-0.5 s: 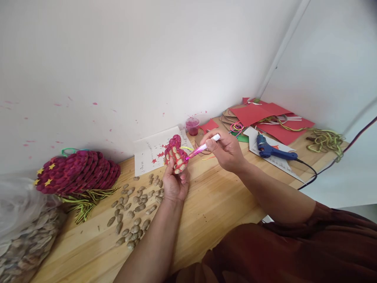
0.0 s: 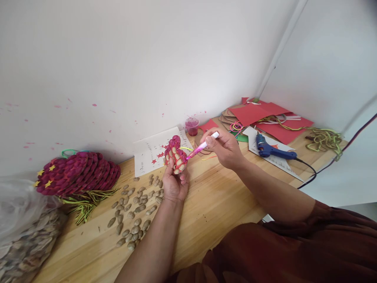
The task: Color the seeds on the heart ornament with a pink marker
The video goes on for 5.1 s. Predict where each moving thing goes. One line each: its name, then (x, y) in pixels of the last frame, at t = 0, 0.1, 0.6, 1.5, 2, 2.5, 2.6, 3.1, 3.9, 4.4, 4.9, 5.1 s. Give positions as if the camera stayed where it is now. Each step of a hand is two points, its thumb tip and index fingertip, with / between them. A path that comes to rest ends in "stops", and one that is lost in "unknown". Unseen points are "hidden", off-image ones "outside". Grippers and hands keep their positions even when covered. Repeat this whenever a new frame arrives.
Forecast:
left hand: (174, 154)/(176, 163) (174, 154)/(176, 164) (174, 154)/(176, 164) (174, 154)/(176, 164) (174, 154)/(176, 164) (173, 153)/(176, 162) (173, 153)/(176, 161) (177, 155)/(178, 159) (178, 156)/(180, 157) (180, 156)/(179, 155) (180, 156)/(180, 158) (180, 156)/(181, 160)
right hand: (206, 136)/(204, 143) (207, 135)/(204, 142) (207, 135)/(204, 142) (206, 136)/(204, 143) (206, 139)/(204, 145) (206, 138)/(204, 144) (206, 137)/(203, 143) (204, 137)/(203, 141) (198, 145)/(197, 150) stops

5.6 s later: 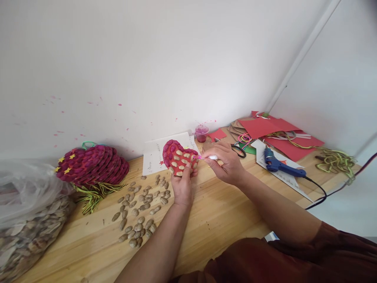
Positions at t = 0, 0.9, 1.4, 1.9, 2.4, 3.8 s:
pink and white marker: (206, 157) (207, 156) (212, 125) (204, 126) (205, 126) (207, 155)
right hand: (204, 158)/(202, 160) (206, 155)/(204, 158) (215, 121)/(212, 123) (200, 125)/(203, 128) (204, 123)/(205, 127) (205, 155)/(202, 157)

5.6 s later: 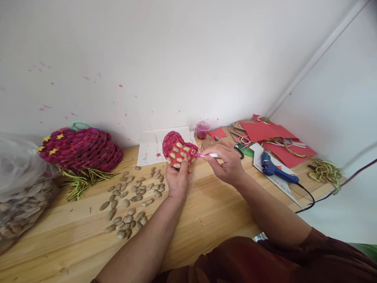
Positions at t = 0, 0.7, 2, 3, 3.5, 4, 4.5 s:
pink and white marker: (206, 155) (208, 153) (211, 149) (210, 149) (210, 150) (211, 148) (208, 151)
right hand: (204, 155)/(203, 157) (206, 153)/(203, 154) (212, 147)/(208, 149) (211, 148)/(207, 150) stops

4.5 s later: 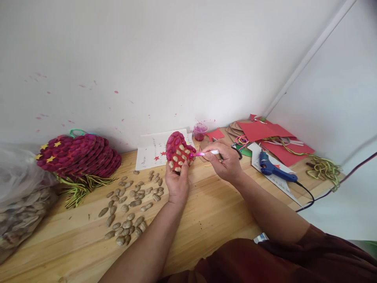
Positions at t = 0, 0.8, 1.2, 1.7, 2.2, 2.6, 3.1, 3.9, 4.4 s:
left hand: (187, 159)/(179, 155) (189, 159)/(178, 155) (188, 159)/(179, 155) (186, 159)/(179, 164) (186, 159)/(176, 162) (186, 159)/(175, 162) (187, 158)/(175, 162) (187, 158)/(177, 162) (187, 159)/(178, 163)

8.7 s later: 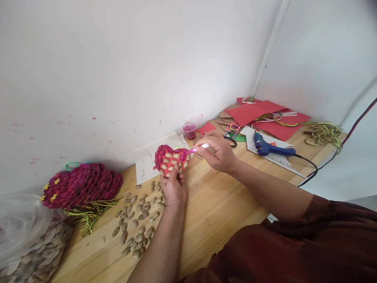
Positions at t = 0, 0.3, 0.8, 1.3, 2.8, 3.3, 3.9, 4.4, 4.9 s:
pink and white marker: (198, 149) (196, 151) (197, 150) (202, 137) (199, 140) (199, 143) (199, 143) (198, 147) (198, 148)
right hand: (197, 147)/(196, 150) (195, 149)/(195, 152) (196, 148)/(194, 152) (201, 132)/(199, 137) (199, 133)/(200, 138) (198, 140)/(196, 143) (198, 141)/(197, 145) (196, 146)/(196, 149) (195, 147)/(195, 150)

